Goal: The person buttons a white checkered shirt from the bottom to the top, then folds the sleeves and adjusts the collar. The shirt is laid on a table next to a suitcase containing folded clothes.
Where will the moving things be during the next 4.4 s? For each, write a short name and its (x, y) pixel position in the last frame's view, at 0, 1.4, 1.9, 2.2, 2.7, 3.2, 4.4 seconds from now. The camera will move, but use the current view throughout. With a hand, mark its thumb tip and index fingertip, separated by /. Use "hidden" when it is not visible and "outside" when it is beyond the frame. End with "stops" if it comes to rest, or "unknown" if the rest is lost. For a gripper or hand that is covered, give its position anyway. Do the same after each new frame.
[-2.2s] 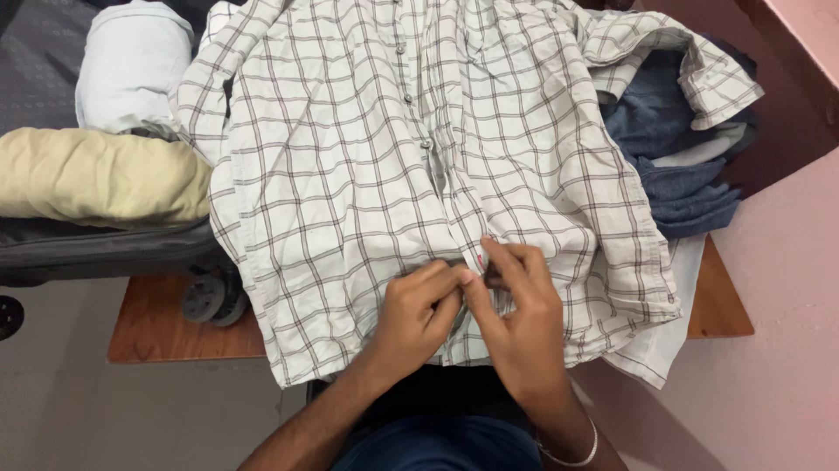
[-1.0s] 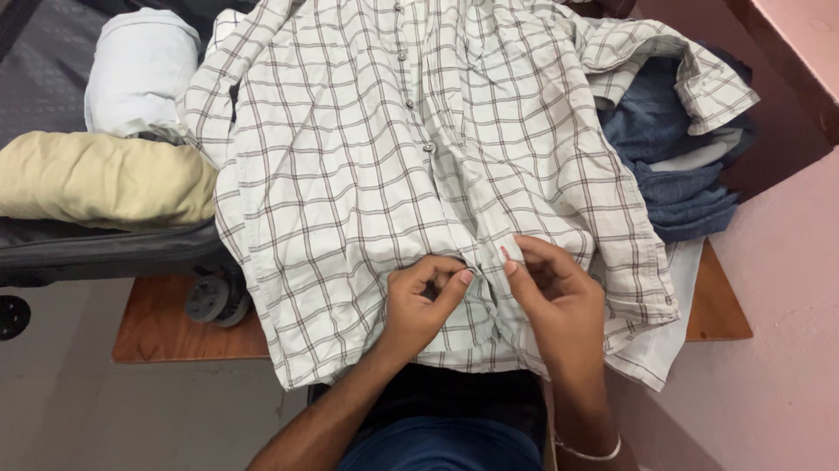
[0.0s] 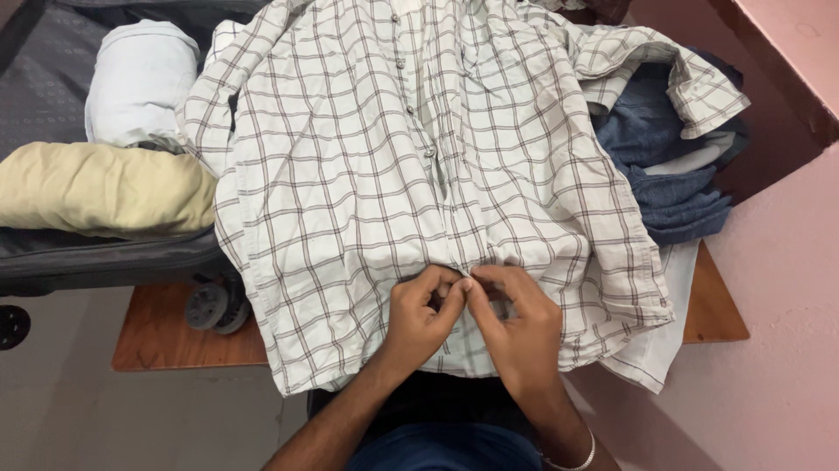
right hand: (471, 285)/(479, 270) (483, 285)/(496, 266) (485, 290)/(491, 274) (477, 284)/(493, 257) (473, 286)/(489, 261) (477, 284)/(485, 268) (491, 285)/(499, 275)

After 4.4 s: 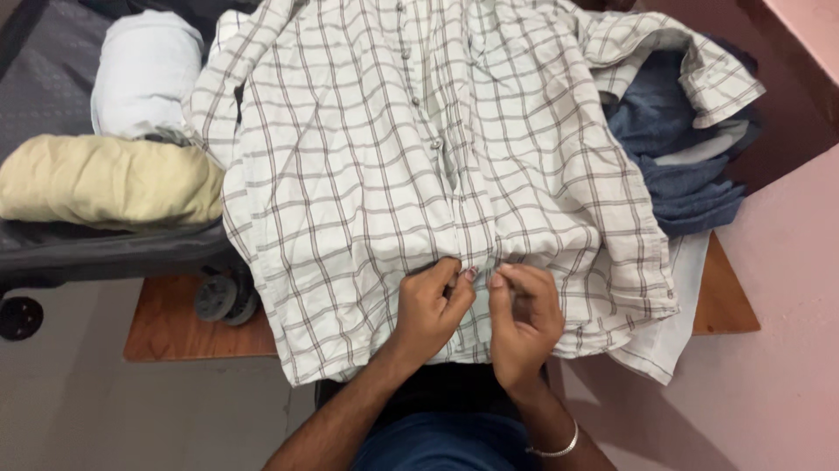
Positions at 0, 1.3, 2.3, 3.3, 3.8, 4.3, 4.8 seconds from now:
white checkered shirt: (443, 170) (443, 179) (446, 192) stops
left hand: (469, 275)/(459, 283) (474, 333)/(460, 335) (460, 326)/(467, 315) (496, 289)/(508, 273) (494, 256)/(480, 237) (499, 262)/(467, 283) (510, 295)/(514, 275)
right hand: (497, 278)/(505, 268) (620, 294)/(660, 281) (494, 319)/(509, 295) (523, 298)/(535, 259) (530, 291)/(547, 258) (529, 295)/(547, 261) (545, 293)/(562, 264)

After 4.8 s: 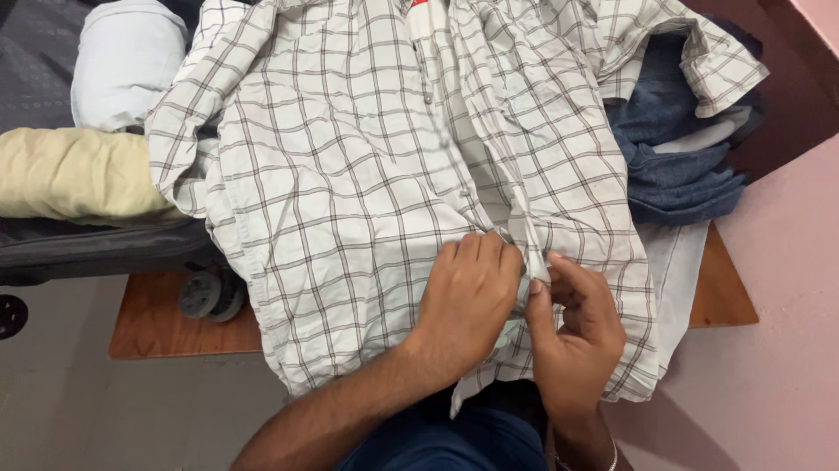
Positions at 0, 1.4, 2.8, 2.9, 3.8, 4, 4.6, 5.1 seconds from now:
left hand: (499, 287)/(503, 267) (495, 331)/(501, 302) (469, 339)/(456, 339) (476, 314)/(473, 308) (496, 266)/(485, 258) (495, 264)/(483, 264) (486, 274)/(474, 273) (480, 270)/(487, 261)
right hand: (534, 285)/(552, 255) (526, 281)/(533, 271) (515, 271)/(518, 253) (516, 279)/(518, 255) (508, 285)/(514, 267) (508, 284)/(513, 269) (496, 282)/(502, 268) (501, 271)/(507, 258)

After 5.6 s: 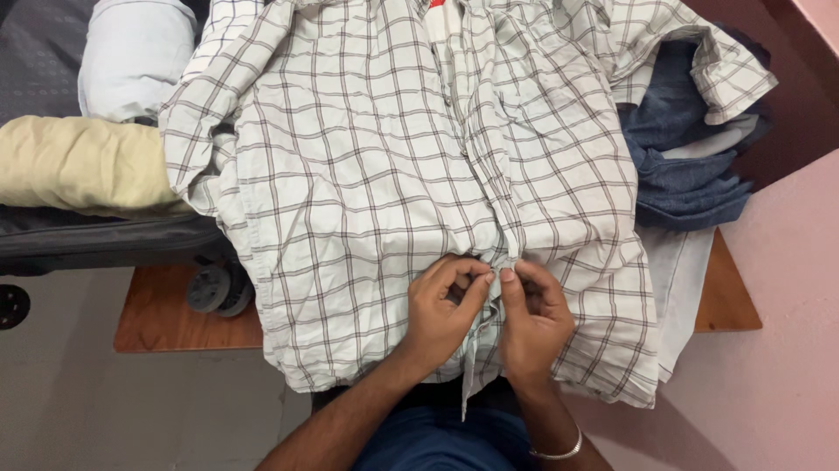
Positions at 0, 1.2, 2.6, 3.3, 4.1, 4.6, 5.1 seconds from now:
left hand: (488, 278)/(486, 271) (495, 284)/(486, 268) (478, 277)/(485, 260) (478, 278)/(483, 261) (476, 276)/(478, 256) (479, 293)/(480, 271) (485, 346)/(485, 311)
right hand: (510, 277)/(517, 264) (504, 286)/(516, 265) (504, 284)/(514, 262) (493, 283)/(508, 266) (492, 287)/(504, 271) (500, 297)/(505, 280) (484, 285)/(510, 257)

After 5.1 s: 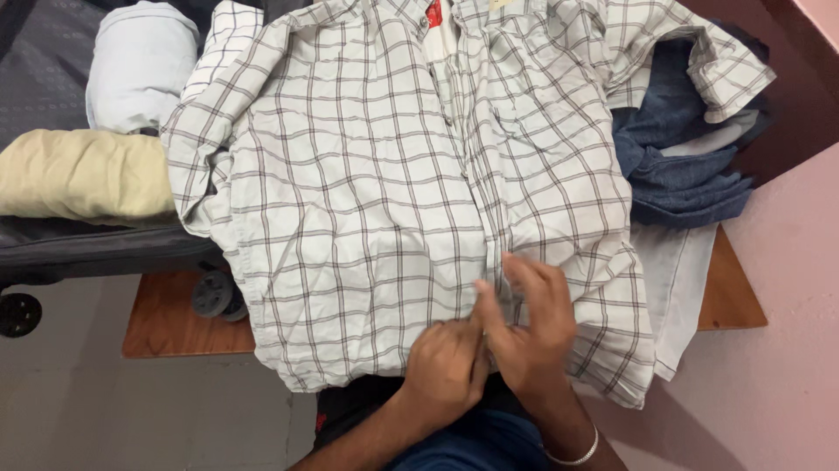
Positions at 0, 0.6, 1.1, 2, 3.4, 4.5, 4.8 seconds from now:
left hand: (484, 347)/(483, 313) (473, 305)/(474, 289) (482, 260)/(468, 254) (483, 269)/(473, 270) (478, 266)/(473, 266) (472, 264)/(471, 266) (468, 265)/(469, 269)
right hand: (480, 287)/(504, 258) (509, 278)/(517, 249) (504, 270)/(514, 246) (497, 273)/(504, 251) (498, 271)/(498, 247) (484, 270)/(497, 244) (485, 275)/(494, 263)

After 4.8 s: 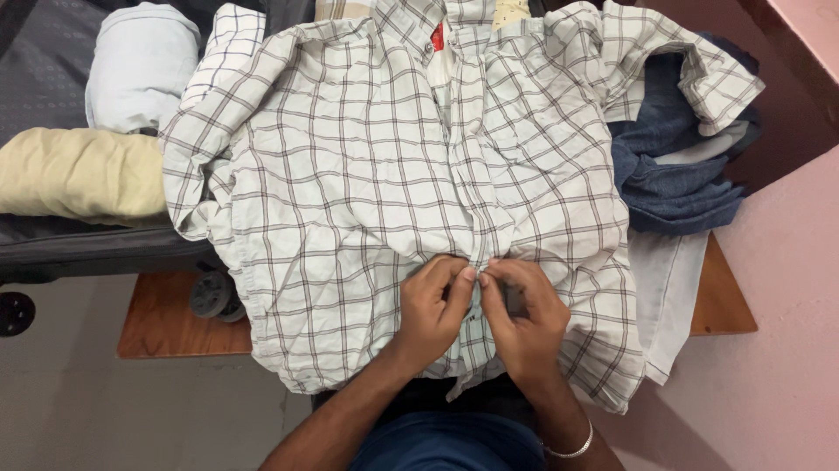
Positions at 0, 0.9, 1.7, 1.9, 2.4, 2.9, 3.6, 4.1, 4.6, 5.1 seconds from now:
white checkered shirt: (433, 196) (431, 197) (431, 207) (432, 214) stops
left hand: (469, 270)/(470, 274) (473, 275)/(468, 278) (495, 350)/(476, 352) (496, 373)/(491, 357) (480, 274)/(481, 263) (491, 232)/(473, 237) (499, 257)/(496, 250) (493, 257)/(496, 246) (488, 245)/(488, 234) (491, 249)/(491, 240)
right hand: (486, 280)/(495, 269) (497, 278)/(496, 261) (515, 290)/(524, 282) (473, 289)/(501, 264) (508, 249)/(525, 222) (514, 249)/(525, 228) (519, 247)/(537, 220) (507, 257)/(520, 230) (503, 259)/(511, 244) (510, 259)/(528, 230)

